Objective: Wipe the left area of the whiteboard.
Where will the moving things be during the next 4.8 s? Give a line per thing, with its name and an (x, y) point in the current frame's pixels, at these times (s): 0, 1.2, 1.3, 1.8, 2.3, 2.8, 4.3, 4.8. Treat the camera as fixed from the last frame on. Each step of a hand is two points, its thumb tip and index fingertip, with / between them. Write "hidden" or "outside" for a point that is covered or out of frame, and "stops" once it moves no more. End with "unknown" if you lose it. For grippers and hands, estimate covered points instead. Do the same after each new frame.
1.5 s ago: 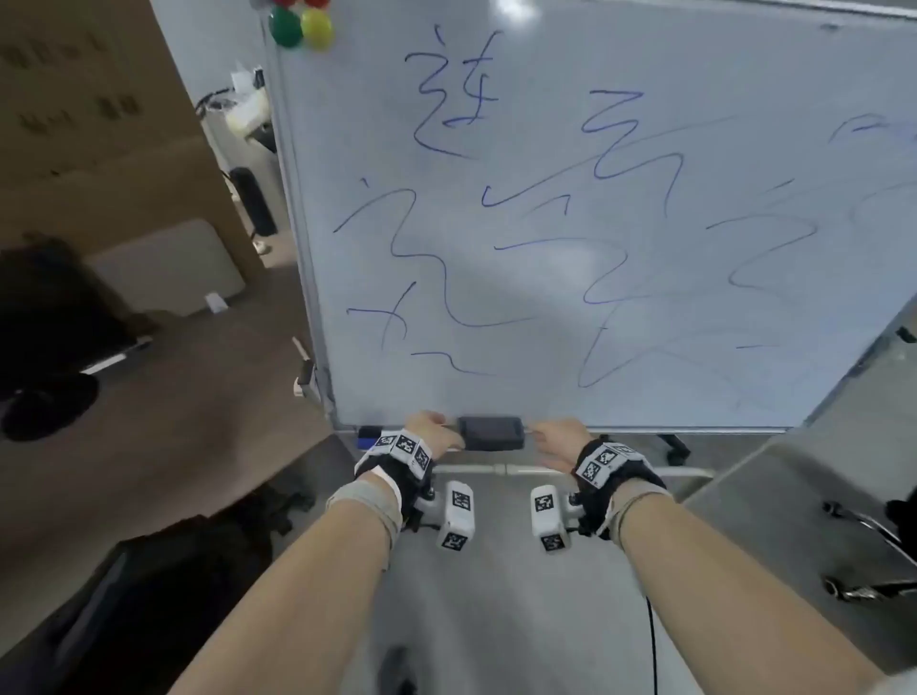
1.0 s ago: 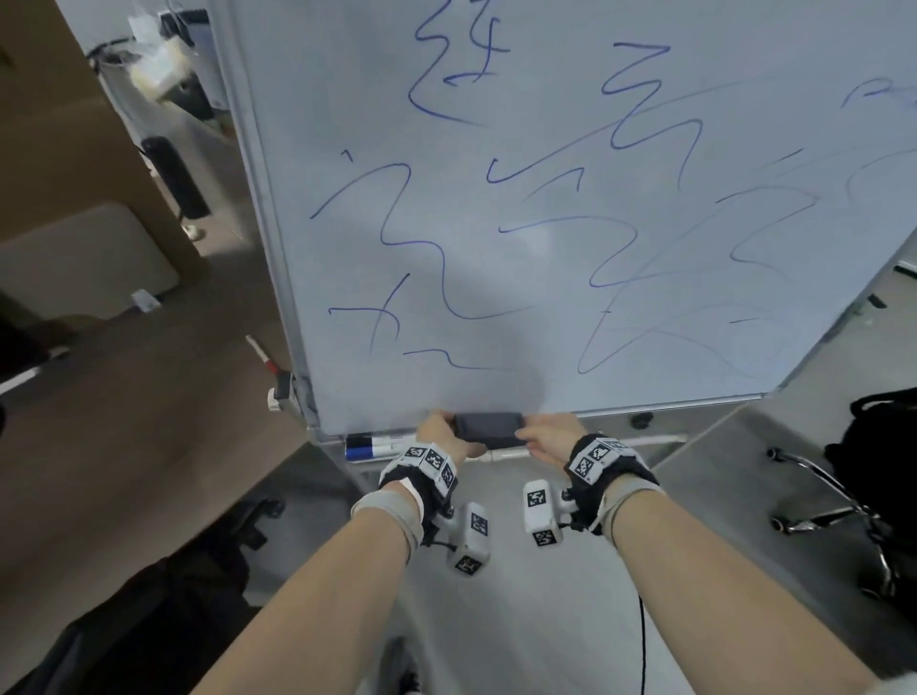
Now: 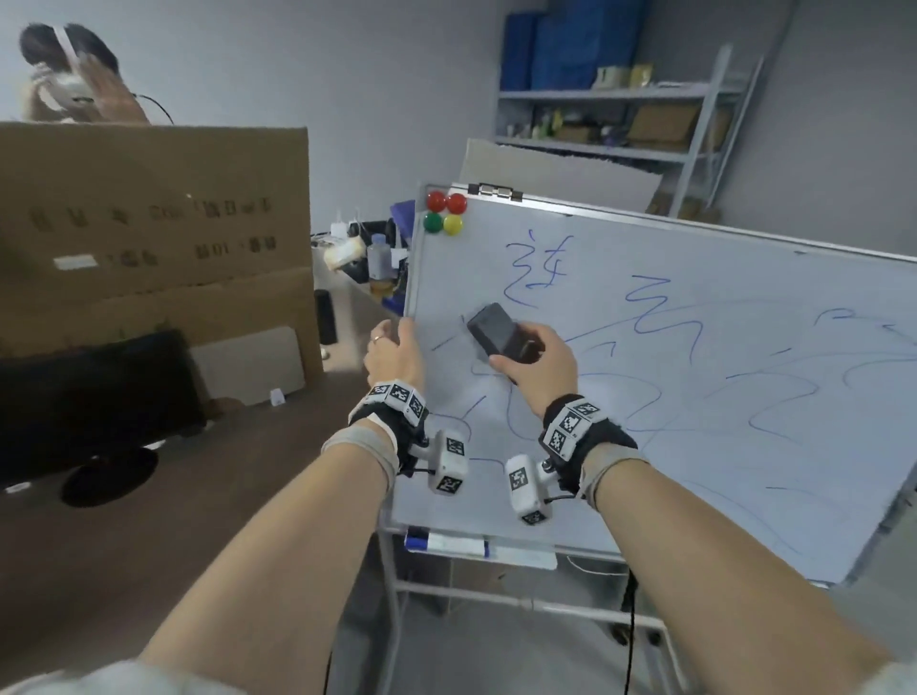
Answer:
dark grey whiteboard eraser: (502, 335) (444, 351) (439, 417) (450, 432) (496, 328) (511, 307) (586, 256) (536, 294)
left hand: (406, 318)/(396, 323) (392, 376)/(408, 398) (388, 395)/(397, 408) (391, 400)/(401, 411) (393, 354)/(407, 370) (391, 324)/(406, 342) (407, 261)/(421, 276) (402, 259)/(417, 279)
right hand: (489, 360)/(511, 330) (450, 375)/(451, 341) (449, 436)/(446, 405) (459, 454)/(459, 425) (502, 351)/(509, 317) (516, 332)/(525, 294) (573, 278)/(605, 253) (532, 316)/(555, 285)

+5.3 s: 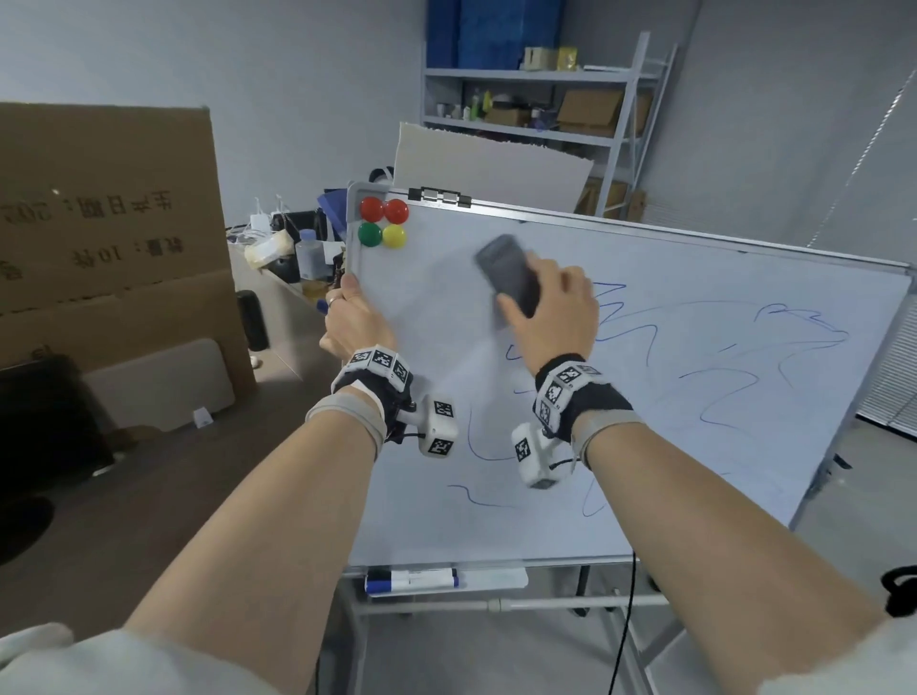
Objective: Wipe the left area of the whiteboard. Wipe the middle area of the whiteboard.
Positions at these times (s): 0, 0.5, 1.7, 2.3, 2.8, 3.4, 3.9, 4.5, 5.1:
dark grey whiteboard eraser: (510, 275) (568, 307) (462, 465) (509, 427) (510, 468) (536, 516) (549, 405) (580, 348) (526, 387)
left hand: (338, 275)/(355, 293) (340, 278)/(357, 295) (339, 468)/(342, 462) (346, 463)/(349, 471) (355, 463)/(346, 463) (464, 566)/(437, 582) (464, 518)/(428, 543) (480, 417)/(428, 460) (458, 399)/(403, 450)
right hand: (504, 298)/(532, 262) (544, 325)/(585, 312) (480, 488)/(469, 452) (520, 447)/(525, 412) (521, 493)/(520, 456) (555, 534)/(539, 503) (564, 420)/(561, 389) (593, 368)/(594, 334) (537, 406)/(533, 374)

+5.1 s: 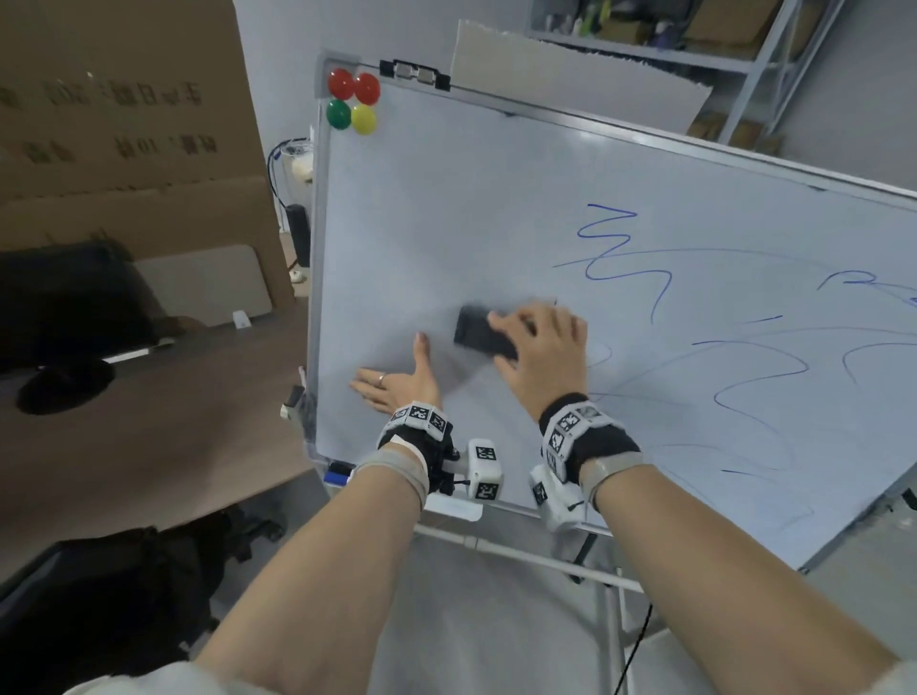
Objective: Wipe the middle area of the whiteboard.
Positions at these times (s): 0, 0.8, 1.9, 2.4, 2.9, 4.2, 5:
dark grey whiteboard eraser: (490, 332) (526, 321) (562, 253) (618, 197) (654, 239) (635, 281) (624, 262)
left hand: (418, 334)/(360, 377) (434, 306)/(365, 351) (452, 279)/(378, 316) (468, 230)/(385, 249) (494, 240)/(424, 231) (534, 274)/(468, 264) (470, 323)/(416, 330)
right hand: (502, 356)/(499, 319) (532, 340)/(546, 303) (562, 280)/(585, 242) (603, 225)/(643, 198) (634, 262)/(675, 245) (638, 313)/(651, 273) (626, 290)/(644, 253)

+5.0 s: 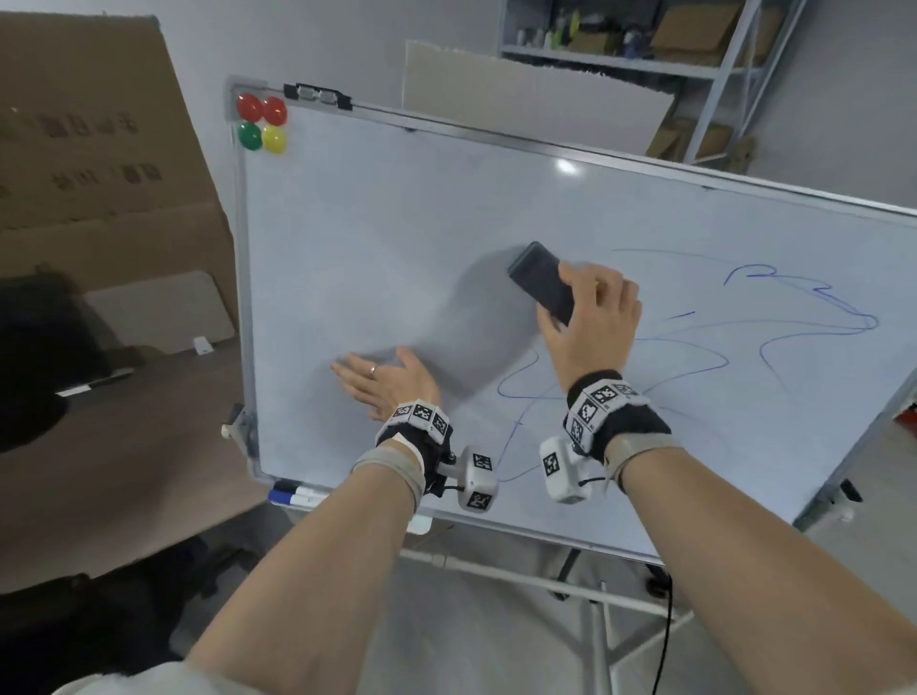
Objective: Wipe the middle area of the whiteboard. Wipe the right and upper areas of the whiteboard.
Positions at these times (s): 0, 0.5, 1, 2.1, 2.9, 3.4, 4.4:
dark grey whiteboard eraser: (545, 282) (535, 312) (526, 331) (548, 358) (567, 425) (568, 444) (587, 391)
left hand: (399, 350)/(344, 358) (402, 361)/(350, 374) (392, 372)/(345, 390) (423, 400)/(376, 418) (479, 512)/(452, 512) (519, 534)/(502, 541) (516, 548)/(500, 545)
right hand: (549, 311)/(563, 273) (540, 338)/(555, 303) (527, 355)/(546, 323) (553, 384)/(567, 350) (575, 447)/(585, 413) (580, 469)/(573, 431) (603, 411)/(601, 377)

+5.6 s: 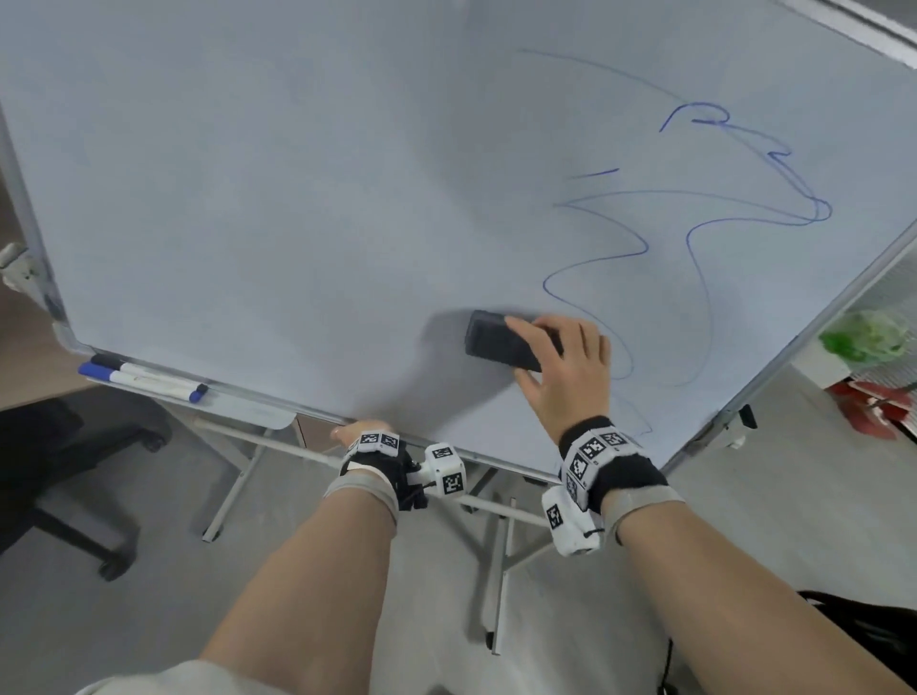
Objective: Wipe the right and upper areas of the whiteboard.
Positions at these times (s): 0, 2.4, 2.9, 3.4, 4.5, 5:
dark grey whiteboard eraser: (504, 341) (585, 461) (571, 466) (631, 404) (605, 459) (643, 296)
right hand: (527, 368)/(516, 320) (602, 481)/(592, 451) (587, 490)/(581, 458) (640, 427)/(648, 392) (626, 476)/(612, 446) (653, 319)/(668, 269)

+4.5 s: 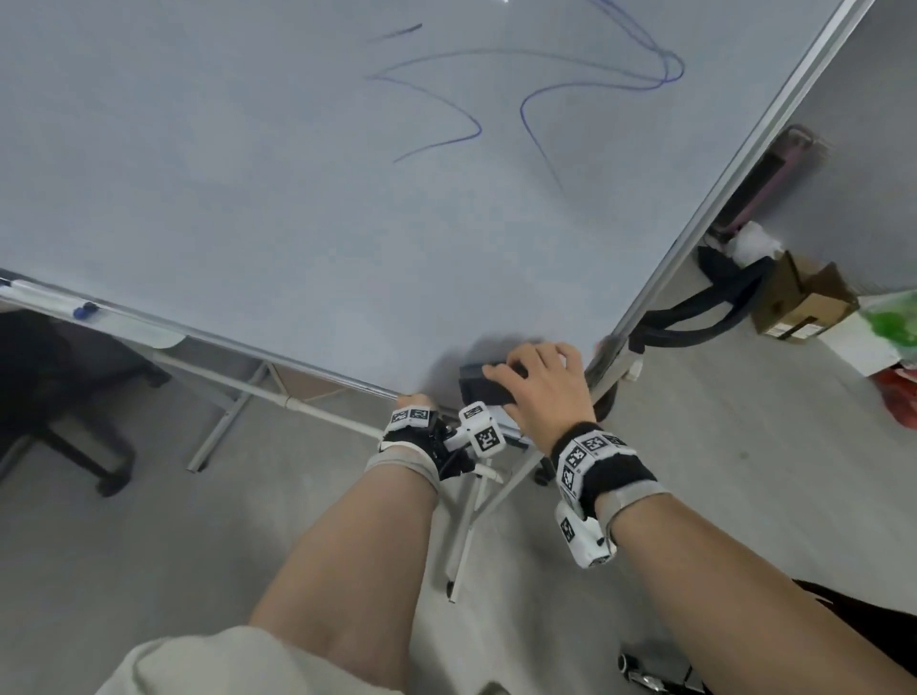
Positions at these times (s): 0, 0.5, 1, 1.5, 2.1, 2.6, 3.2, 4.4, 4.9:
dark grey whiteboard eraser: (490, 384) (465, 172) (468, 42) (406, 94) (585, 127) (518, 133) (440, 154) (672, 31) (709, 35)
right hand: (513, 405)/(495, 370) (485, 203)/(485, 136) (480, 80)/outside (417, 131)/(429, 58) (557, 141)/(620, 124) (504, 161)/(547, 115) (449, 184)/(460, 122) (629, 54)/(725, 12) (661, 41)/(768, 21)

